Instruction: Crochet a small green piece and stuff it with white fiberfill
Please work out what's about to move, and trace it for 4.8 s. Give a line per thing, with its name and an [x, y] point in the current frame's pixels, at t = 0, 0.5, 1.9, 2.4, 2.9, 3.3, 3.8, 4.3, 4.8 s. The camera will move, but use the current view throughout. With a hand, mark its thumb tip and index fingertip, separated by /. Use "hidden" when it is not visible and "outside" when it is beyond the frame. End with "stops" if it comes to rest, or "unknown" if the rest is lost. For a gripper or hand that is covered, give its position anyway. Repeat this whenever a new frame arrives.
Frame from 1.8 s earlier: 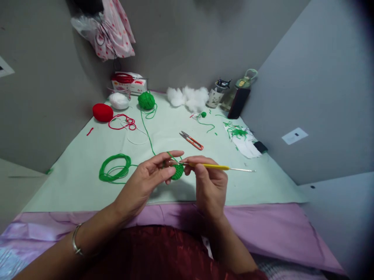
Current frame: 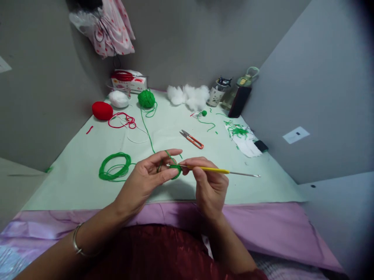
yellow-handled crochet hook: [214, 170] [215, 171] [215, 168] [215, 161] [189, 200] [196, 194] [211, 162] [220, 174] [218, 186]
right hand: [191, 167]/[182, 163] [196, 166]/[188, 164] [199, 164]/[191, 164] [205, 159]/[196, 162] [181, 174]/[173, 165] [187, 170]/[178, 164] [196, 159]/[187, 160] [196, 171]/[185, 168] [190, 176]/[180, 171]

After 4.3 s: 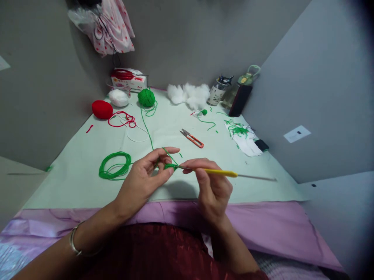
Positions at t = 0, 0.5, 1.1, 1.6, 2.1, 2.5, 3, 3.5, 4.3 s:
yellow-handled crochet hook: [221, 173] [218, 185] [215, 174] [213, 169] [218, 163] [215, 160] [225, 173] [226, 168] [215, 163]
small green crochet piece: [171, 167] [172, 168] [175, 165] [176, 169] [173, 173] [179, 172] [175, 170] [176, 171] [182, 172]
left hand: [176, 166]/[179, 150] [179, 167]/[178, 148] [182, 165]/[178, 143] [182, 164]/[180, 143] [181, 168]/[183, 147] [181, 166]/[185, 152] [180, 167]/[182, 151] [179, 164]/[182, 149] [182, 166]/[188, 153]
right hand: [197, 170]/[185, 167] [190, 175]/[180, 170] [189, 167]/[180, 162] [193, 164]/[185, 162] [205, 160]/[197, 163] [202, 159]/[194, 161] [200, 169]/[189, 166] [204, 165]/[194, 164] [196, 160]/[188, 159]

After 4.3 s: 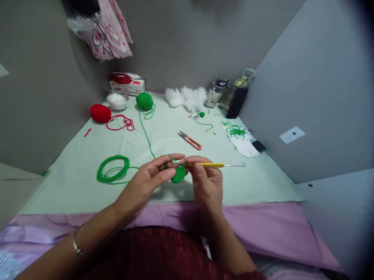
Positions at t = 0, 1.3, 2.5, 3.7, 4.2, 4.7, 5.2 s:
yellow-handled crochet hook: [210, 165] [221, 169] [213, 173] [213, 173] [218, 167] [214, 195] [220, 167]
small green crochet piece: [178, 174] [171, 171] [173, 173] [177, 173] [172, 171] [171, 172] [173, 174]
left hand: [179, 169]/[185, 156] [174, 173]/[180, 159] [179, 172]/[179, 147] [179, 173]/[179, 150] [175, 170]/[176, 149] stops
right hand: [192, 162]/[184, 162] [199, 167]/[189, 167] [193, 169]/[185, 169] [193, 167]/[187, 165] [199, 164]/[189, 167] [188, 179]/[178, 176] [203, 165]/[192, 169]

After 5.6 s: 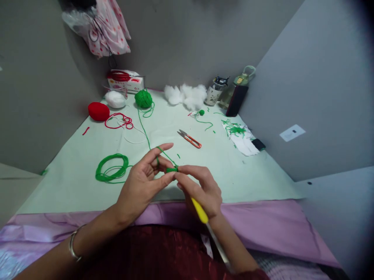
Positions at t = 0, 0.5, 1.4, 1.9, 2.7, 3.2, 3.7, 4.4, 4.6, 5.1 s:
yellow-handled crochet hook: [200, 211] [214, 168] [221, 167] [213, 162] [198, 207] [222, 172] [214, 162] [212, 161] [216, 161] [194, 209]
left hand: [179, 171]/[174, 146] [179, 169]/[180, 151] [174, 163]/[177, 149] [174, 169]/[175, 149] [174, 170]/[175, 147] [178, 168]/[180, 149] [178, 173]/[184, 153] [177, 172]/[181, 154] [176, 172]/[179, 154] [177, 170]/[178, 151]
right hand: [181, 181]/[171, 176] [193, 163]/[184, 164] [201, 163]/[191, 163] [197, 161]/[187, 163] [179, 180]/[169, 176] [199, 168]/[189, 168] [201, 160]/[193, 164] [200, 159]/[190, 163] [201, 161]/[190, 166] [181, 180]/[170, 175]

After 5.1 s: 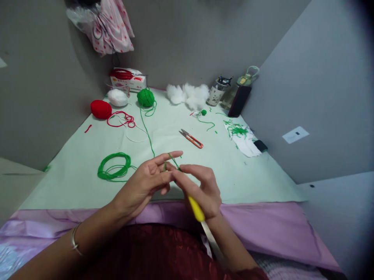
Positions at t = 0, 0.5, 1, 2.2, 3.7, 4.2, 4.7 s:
yellow-handled crochet hook: [196, 208] [196, 197] [216, 166] [193, 212] [216, 163] [224, 168] [226, 170]
coil of green yarn: [114, 166] [114, 166] [114, 166] [114, 166] [122, 170] [127, 171] [127, 171]
right hand: [183, 179]/[173, 173] [180, 175]/[174, 167] [195, 162]/[187, 162] [180, 178]/[170, 176] [199, 162]/[191, 163] [201, 167]/[189, 168] [202, 167]/[192, 166]

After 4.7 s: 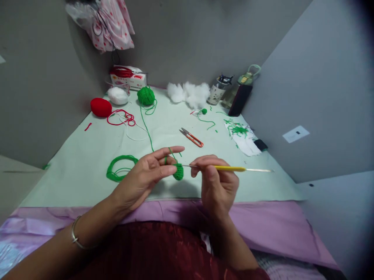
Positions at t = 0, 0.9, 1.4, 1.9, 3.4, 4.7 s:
yellow-handled crochet hook: [228, 169] [215, 161] [223, 166] [192, 212] [219, 158] [222, 181]
coil of green yarn: [122, 169] [122, 169] [122, 169] [122, 169] [134, 169] [139, 166]
left hand: [180, 166]/[183, 149] [185, 174]/[188, 152] [180, 173]/[185, 152] [183, 174]/[183, 149] [183, 174]/[184, 148] [180, 162]/[185, 151]
right hand: [204, 166]/[193, 165] [197, 160]/[190, 160] [201, 166]/[190, 167] [183, 179]/[173, 175] [206, 159]/[196, 163] [195, 170]/[188, 164]

